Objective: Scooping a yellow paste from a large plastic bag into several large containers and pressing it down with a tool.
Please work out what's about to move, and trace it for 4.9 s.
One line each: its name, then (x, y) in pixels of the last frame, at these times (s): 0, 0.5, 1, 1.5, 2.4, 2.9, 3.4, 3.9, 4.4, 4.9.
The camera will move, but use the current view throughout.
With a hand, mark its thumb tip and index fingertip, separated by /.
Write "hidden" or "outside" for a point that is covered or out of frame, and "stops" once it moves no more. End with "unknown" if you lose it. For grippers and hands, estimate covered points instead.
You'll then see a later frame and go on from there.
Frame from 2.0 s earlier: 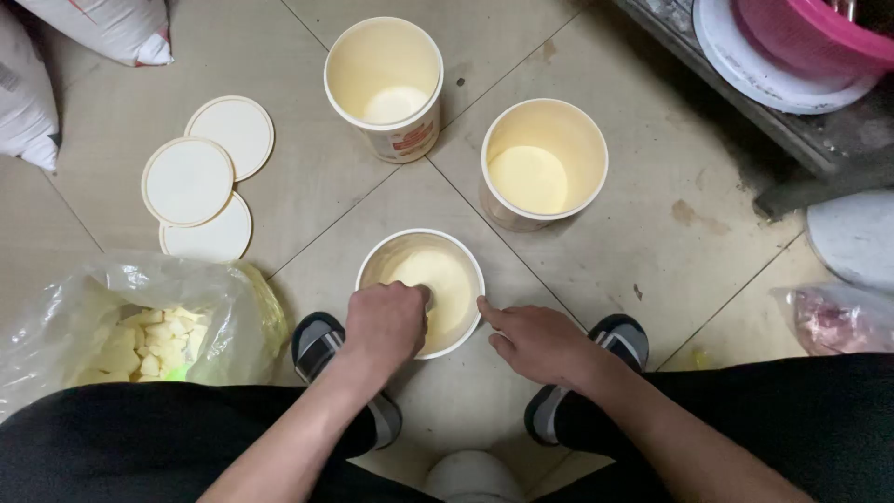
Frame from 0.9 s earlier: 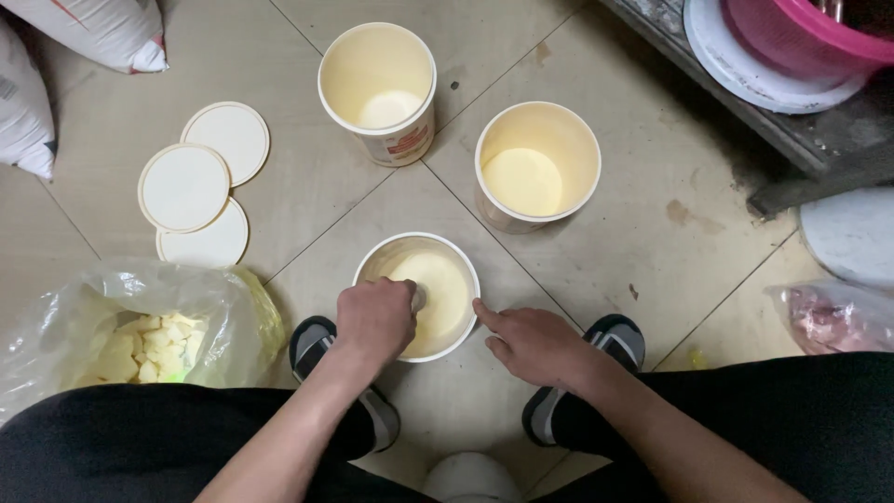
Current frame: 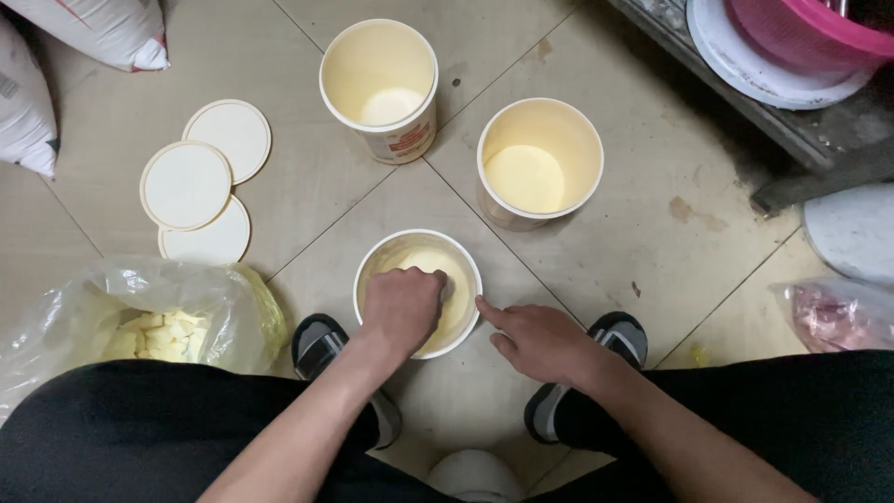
metal pestle-like pressing tool: (443, 285) (414, 275) (410, 298) (436, 311) (450, 279) (429, 284) (438, 305) (439, 323) (446, 297) (422, 281)
left hand: (429, 299)/(435, 289) (404, 289)/(404, 277) (398, 317)/(399, 305) (430, 320)/(430, 309) (437, 294)/(437, 281) (418, 297)/(420, 287) (427, 318)/(431, 310) (431, 327)/(434, 319) (441, 303)/(440, 294) (419, 290)/(411, 278)

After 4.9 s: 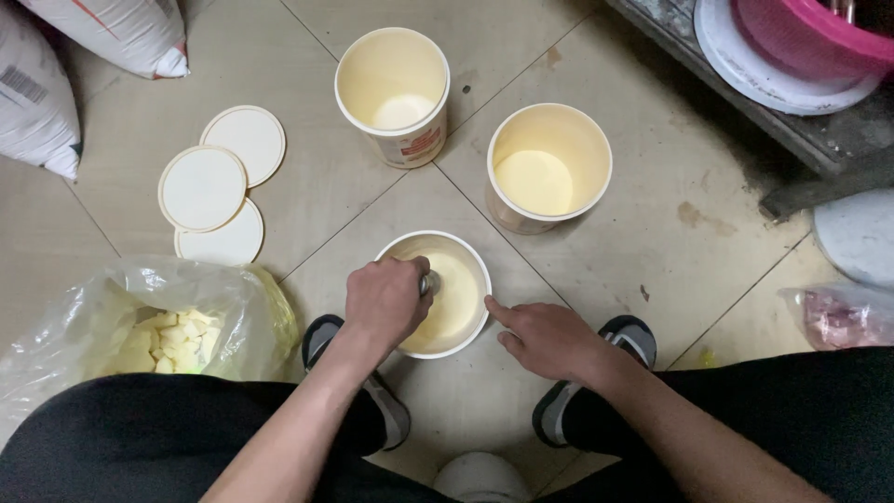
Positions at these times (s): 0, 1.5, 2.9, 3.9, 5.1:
plain cream plastic tub: (432, 295) (432, 295) (434, 291) (430, 307) (417, 311)
metal pestle-like pressing tool: (429, 282) (438, 284) (403, 300) (392, 298) (457, 291)
left hand: (426, 291)/(419, 280) (437, 298)/(433, 277) (404, 308)/(395, 295) (399, 300)/(387, 287) (446, 300)/(450, 287)
right hand: (504, 339)/(491, 298) (508, 341)/(493, 299) (468, 275)/(496, 281) (479, 281)/(487, 289) (522, 280)/(522, 298)

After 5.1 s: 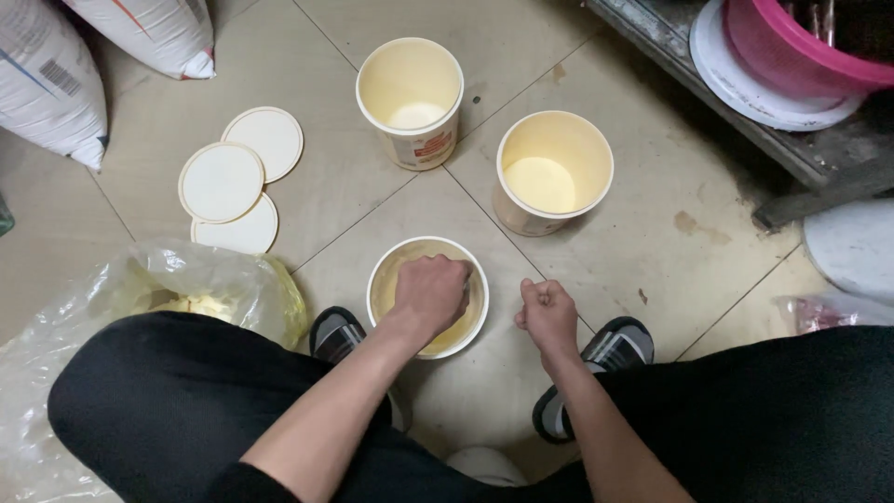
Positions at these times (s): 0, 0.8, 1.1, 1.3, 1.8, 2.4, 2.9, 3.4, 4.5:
metal pestle-like pressing tool: (465, 286) (443, 301) (430, 309) (422, 314) (416, 294) (419, 279) (435, 313) (454, 327) (429, 322)
left hand: (454, 295)/(458, 283) (440, 307)/(435, 301) (426, 317)/(423, 309) (416, 317)/(415, 309) (416, 299)/(406, 288) (423, 286)/(415, 275) (430, 311)/(426, 308) (444, 330)/(448, 321) (421, 334)/(421, 320)
right hand: (526, 281)/(526, 299) (515, 273)/(510, 306) (509, 273)/(510, 288) (504, 278)/(507, 291) (491, 282)/(497, 283) (480, 292)/(483, 289) (484, 293)/(487, 288) (482, 292)/(485, 288) (483, 290)/(485, 275)

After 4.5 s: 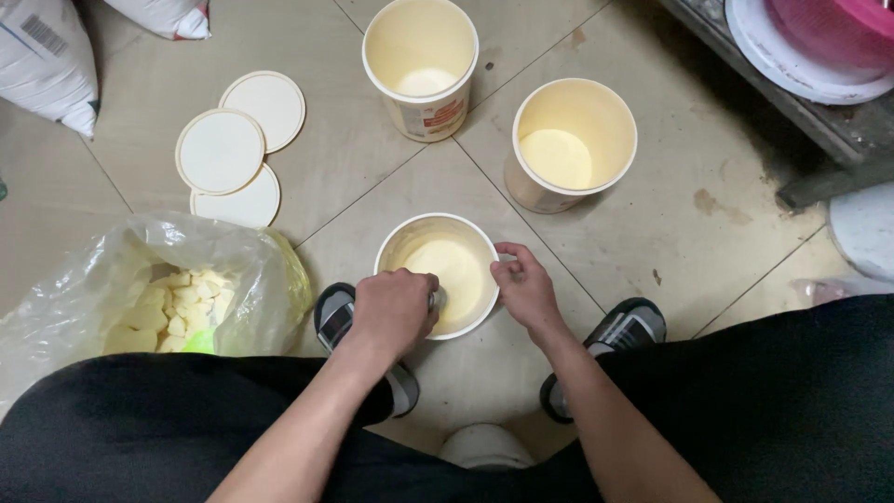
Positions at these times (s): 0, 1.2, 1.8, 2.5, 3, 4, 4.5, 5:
metal pestle-like pressing tool: (437, 298) (423, 282) (420, 281) (419, 274) (423, 284) (434, 253) (440, 260) (442, 278)
left hand: (429, 310)/(430, 295) (422, 287)/(415, 270) (412, 290)/(410, 279) (420, 280)/(405, 262) (414, 283)/(409, 282) (433, 260)/(425, 244) (440, 266)/(432, 255) (436, 286)/(435, 275)
right hand: (493, 265)/(496, 249) (505, 264)/(517, 262) (387, 371)/(378, 357) (448, 393)/(445, 385) (522, 267)/(529, 269) (481, 306)/(496, 314) stops

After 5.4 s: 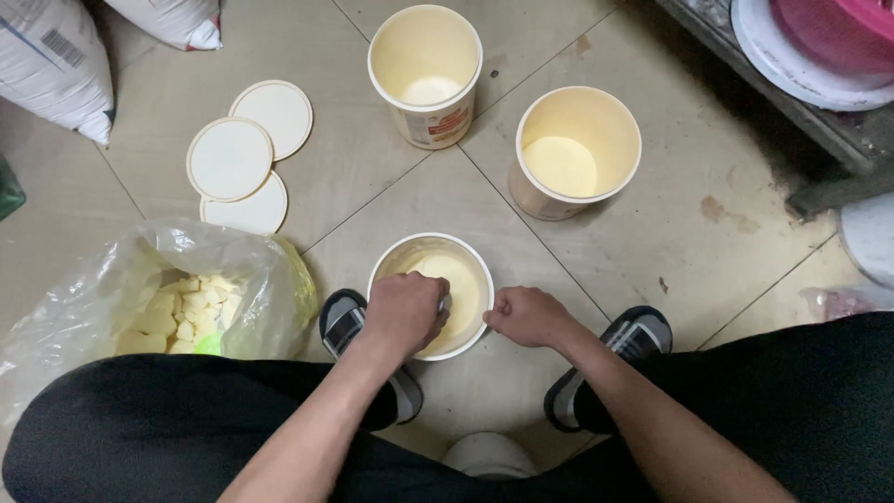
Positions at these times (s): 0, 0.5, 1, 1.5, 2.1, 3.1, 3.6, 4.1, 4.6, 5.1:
plain cream plastic tub: (432, 296) (427, 299) (434, 299) (433, 298) (432, 297) (435, 299) (660, 204) (614, 180) (652, 169) (665, 137)
metal pestle-like pressing tool: (446, 302) (458, 289) (433, 283) (434, 310) (453, 302) (375, 281) (305, 206) (373, 237) (362, 238) (364, 246)
left hand: (440, 310)/(438, 301) (454, 297)/(452, 284) (435, 291)/(426, 278) (431, 318)/(425, 310) (448, 311)/(447, 298) (380, 274)/(360, 264) (308, 190)/(278, 184) (359, 215)/(337, 217) (362, 222)/(337, 219) (366, 232)/(346, 223)
right hand: (486, 318)/(502, 321) (483, 321)/(499, 324) (485, 320)/(501, 323) (486, 319)/(502, 322) (486, 318)/(502, 319) (478, 283)/(502, 291) (754, 172)/(753, 195) (706, 163)/(718, 198) (753, 149)/(759, 182) (759, 134)/(770, 146)

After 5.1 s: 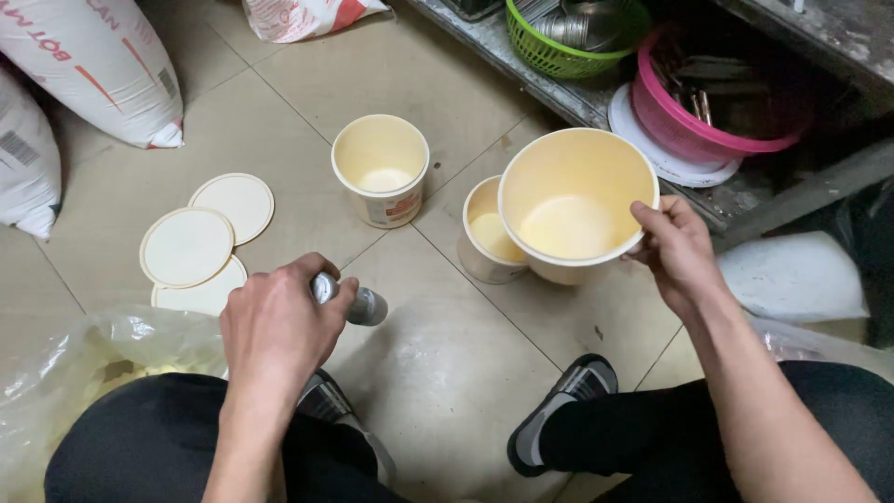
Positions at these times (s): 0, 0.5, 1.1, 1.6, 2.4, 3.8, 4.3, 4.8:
plain cream plastic tub: (577, 207) (595, 151) (562, 169) (563, 169) (578, 158) (523, 208) (438, 294) (439, 286)
metal pestle-like pressing tool: (349, 298) (342, 300) (328, 299) (329, 301) (333, 301) (340, 304) (310, 320) (322, 317)
left hand: (352, 284)/(332, 279) (346, 291)/(326, 280) (342, 293)/(324, 281) (341, 293)/(324, 279) (346, 296)/(328, 280) (349, 294)/(324, 278) (317, 310)/(292, 294) (330, 307)/(305, 292)
right hand: (639, 205)/(648, 213) (566, 224)/(585, 219) (548, 248)/(549, 246) (548, 250)/(546, 246) (553, 243)/(555, 242) (562, 259)/(562, 267) (477, 316)/(481, 324) (481, 313)/(488, 318)

